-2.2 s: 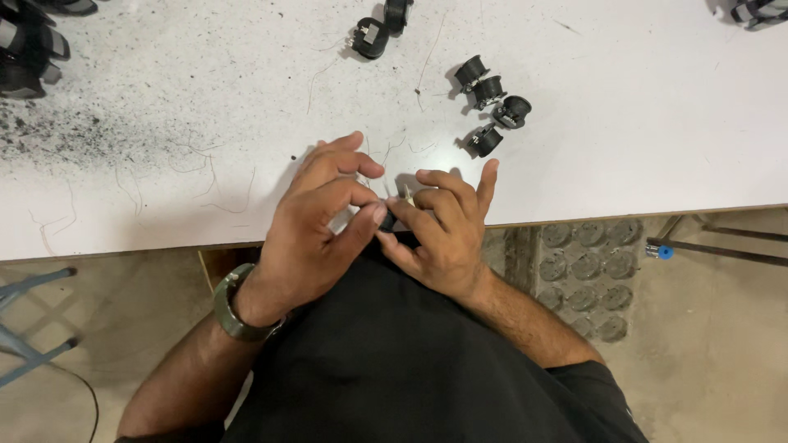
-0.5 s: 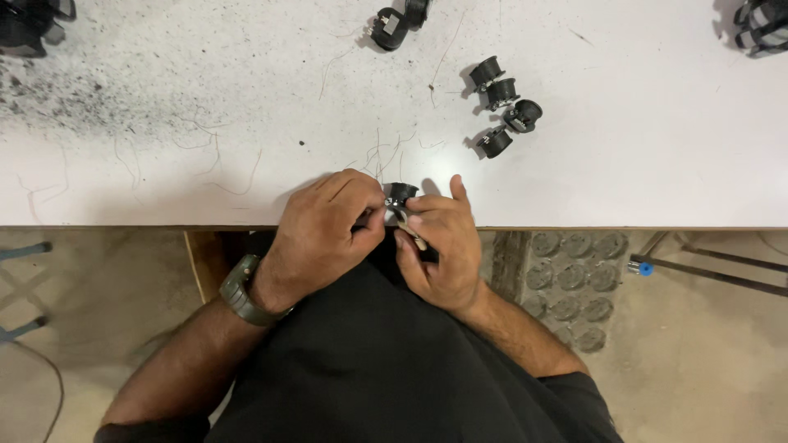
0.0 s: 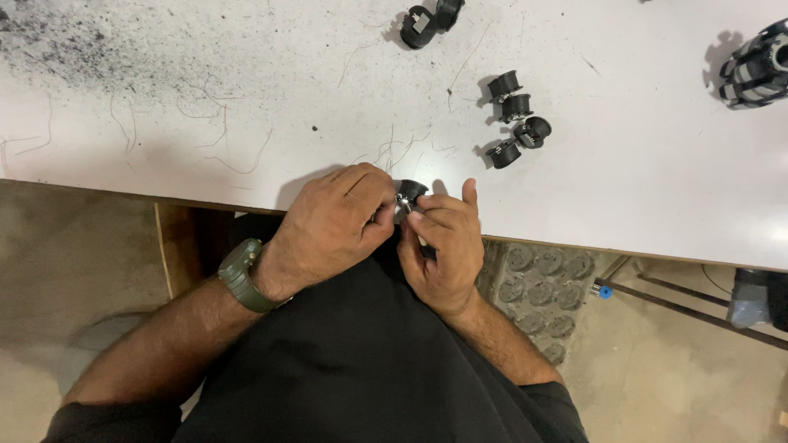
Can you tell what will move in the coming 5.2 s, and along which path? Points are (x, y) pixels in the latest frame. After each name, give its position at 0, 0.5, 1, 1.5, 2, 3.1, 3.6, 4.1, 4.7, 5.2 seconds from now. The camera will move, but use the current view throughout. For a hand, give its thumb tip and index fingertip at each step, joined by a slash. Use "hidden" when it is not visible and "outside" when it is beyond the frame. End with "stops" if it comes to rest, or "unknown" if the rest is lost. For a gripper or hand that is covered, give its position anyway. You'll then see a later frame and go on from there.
small blade with taped handle: (411, 215) (495, 158) (438, 163) (435, 175) (437, 207) (418, 228) (418, 230) (411, 216) (445, 201) (431, 177)
small black bobbin: (410, 194) (494, 133) stops
small black bobbin: (417, 27) (416, 23) (409, 185) (410, 192) (411, 192) (412, 189) (412, 190) (409, 189) (420, 191) (411, 194)
left hand: (390, 208)/(386, 197) (436, 28)/outside (398, 195)/(411, 169) (388, 210)/(391, 196) (388, 202)/(387, 188) (390, 201)/(395, 194) (393, 200)/(390, 199) (390, 200)/(384, 203) (382, 198)/(421, 163) (388, 194)/(392, 189)
right hand: (408, 221)/(413, 220) (490, 173)/(488, 159) (401, 209)/(422, 174) (400, 210)/(424, 189) (419, 219)/(430, 213) (407, 221)/(416, 214) (406, 221)/(414, 214) (407, 223)/(414, 224) (440, 215)/(430, 206) (398, 211)/(416, 186)

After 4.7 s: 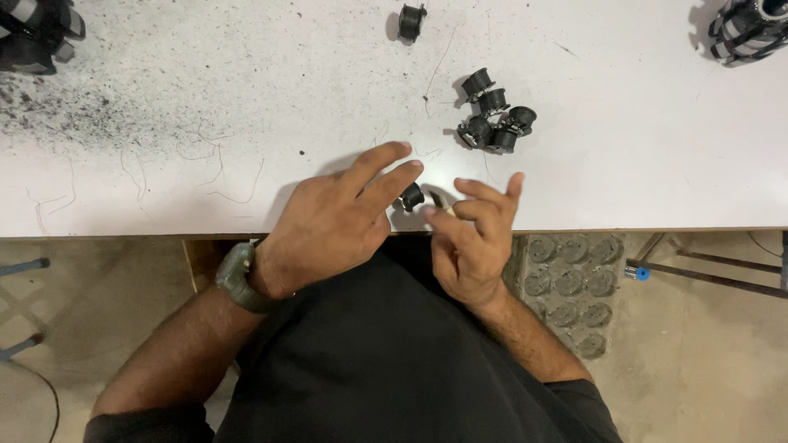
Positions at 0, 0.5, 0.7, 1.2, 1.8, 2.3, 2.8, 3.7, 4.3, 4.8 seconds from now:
small blade with taped handle: (441, 203) (424, 181) (425, 181) (419, 186) (432, 204) (417, 220) (457, 192) (409, 164) (423, 178) (408, 228)
small black bobbin: (410, 197) (404, 201) (402, 199) (401, 208) (406, 202) (413, 206) (493, 156) stops
small black bobbin: (411, 22) (411, 22) (411, 22) (411, 22) (411, 22) (411, 22) (411, 22) (378, 186) (388, 191) (389, 192)
left hand: (377, 208)/(407, 170) (382, 204)/(384, 199) (371, 210)/(379, 201) (387, 214)/(391, 203) (384, 215)/(375, 211) (393, 222)/(387, 217) (442, 36)/(393, 8) (366, 209)/(364, 165) (369, 205)/(363, 199) (372, 206)/(371, 204)
right hand: (438, 217)/(426, 210) (398, 218)/(411, 192) (397, 220)/(414, 194) (397, 226)/(411, 203) (415, 228)/(417, 213) (413, 231)/(418, 229) (443, 196)/(441, 192) (388, 207)/(395, 177) (395, 213)/(408, 192) (398, 219)/(402, 212)

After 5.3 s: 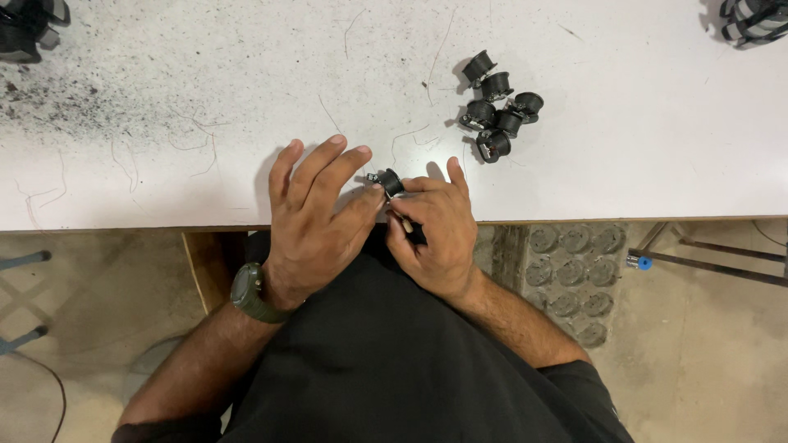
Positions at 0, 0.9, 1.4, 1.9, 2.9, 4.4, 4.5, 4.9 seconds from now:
small blade with taped handle: (404, 220) (394, 203) (398, 179) (402, 153) (411, 156) (566, 152) (546, 140) (335, 200)
left hand: (377, 194)/(375, 195) (369, 202)/(371, 192) (369, 202)/(369, 192) (354, 182)/(356, 166) (361, 194)/(350, 193) unknown
right hand: (392, 213)/(395, 203) (396, 206)/(393, 208) (398, 199)/(391, 198) (383, 198)/(390, 166) (393, 204)/(399, 180) (561, 155)/(573, 148) (542, 150)/(542, 152) (349, 205)/(348, 194)

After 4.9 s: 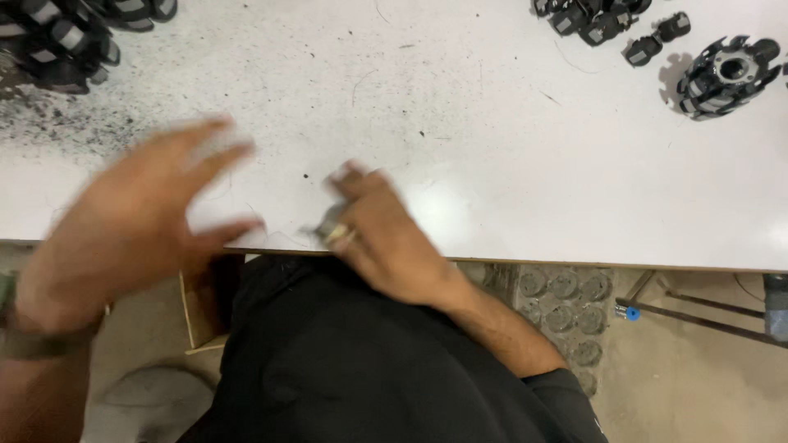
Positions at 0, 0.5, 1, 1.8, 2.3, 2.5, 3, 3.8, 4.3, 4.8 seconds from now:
small blade with taped handle: (335, 230) (426, 216) (433, 212) (465, 206) (410, 231) (409, 233) (409, 236) (412, 234) (411, 231) (416, 221)
black stator with metal hub: hidden hidden (314, 157) (372, 219) (375, 216) (376, 221) stops
right hand: (347, 235)/(347, 225) (423, 229)/(420, 224) (435, 222)/(429, 217) (459, 219)/(479, 202) (407, 237)/(420, 223) (403, 237)/(413, 226) (402, 234)/(407, 223) (401, 235)/(410, 225) (402, 228)/(407, 219) (409, 223)/(420, 217)

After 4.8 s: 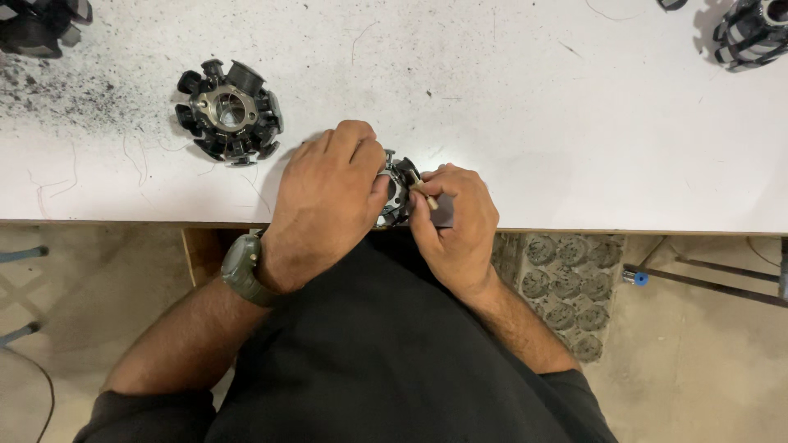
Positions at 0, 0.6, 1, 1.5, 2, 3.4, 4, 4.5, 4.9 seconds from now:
small blade with taped handle: (424, 191) (419, 192) (421, 190) (420, 189) (422, 187) (408, 203) (401, 192) (473, 142) (445, 178)
black stator with metal hub: (387, 190) (380, 189) (379, 187) (379, 186) (382, 184) (392, 199) (397, 192) (536, 51) (536, 51)
black stator with metal hub: (229, 110) (229, 110) (229, 110) (229, 110) (229, 110) (229, 110) (229, 110) (270, 122) (374, 178)
left hand: (384, 182)/(376, 160) (372, 175)/(374, 156) (364, 158)/(370, 142) (367, 231)/(345, 228) (386, 186)/(383, 152) (370, 204)/(371, 184) (368, 195)/(370, 176) (318, 167)/(258, 12) (390, 215)/(390, 160)
right hand: (416, 193)/(428, 186) (411, 193)/(424, 180) (413, 190)/(424, 179) (413, 190)/(423, 180) (414, 188)/(425, 178) (403, 206)/(410, 198) (407, 198)/(411, 192) (479, 146)/(491, 140) (442, 186)/(456, 173)

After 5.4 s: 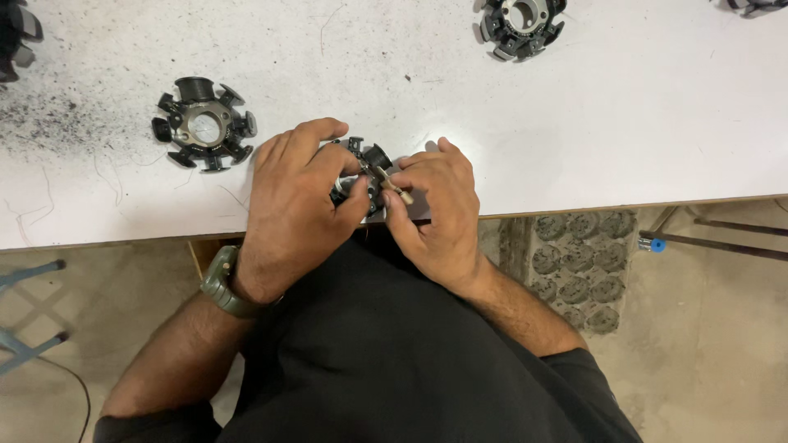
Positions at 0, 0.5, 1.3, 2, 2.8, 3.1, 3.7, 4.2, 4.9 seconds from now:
small blade with taped handle: (394, 187) (394, 193) (394, 188) (395, 187) (402, 170) (400, 169) (395, 190) (392, 189) (379, 175)
black stator with metal hub: (353, 176) (355, 175) (358, 172) (361, 171) (360, 178) (357, 178) (366, 183) (370, 185) (376, 182)
left hand: (356, 184)/(348, 172) (359, 185)/(357, 171) (363, 174)/(356, 171) (369, 173)/(361, 172) (350, 165)/(339, 147) (346, 162)/(347, 150) (350, 168)/(350, 149) (344, 175)/(347, 163) (349, 186)/(348, 175)
right hand: (390, 193)/(397, 180) (385, 192)/(386, 179) (386, 188)/(389, 177) (387, 183)/(390, 176) (394, 170)/(399, 165) (391, 170)/(396, 162) (383, 186)/(389, 179) stops

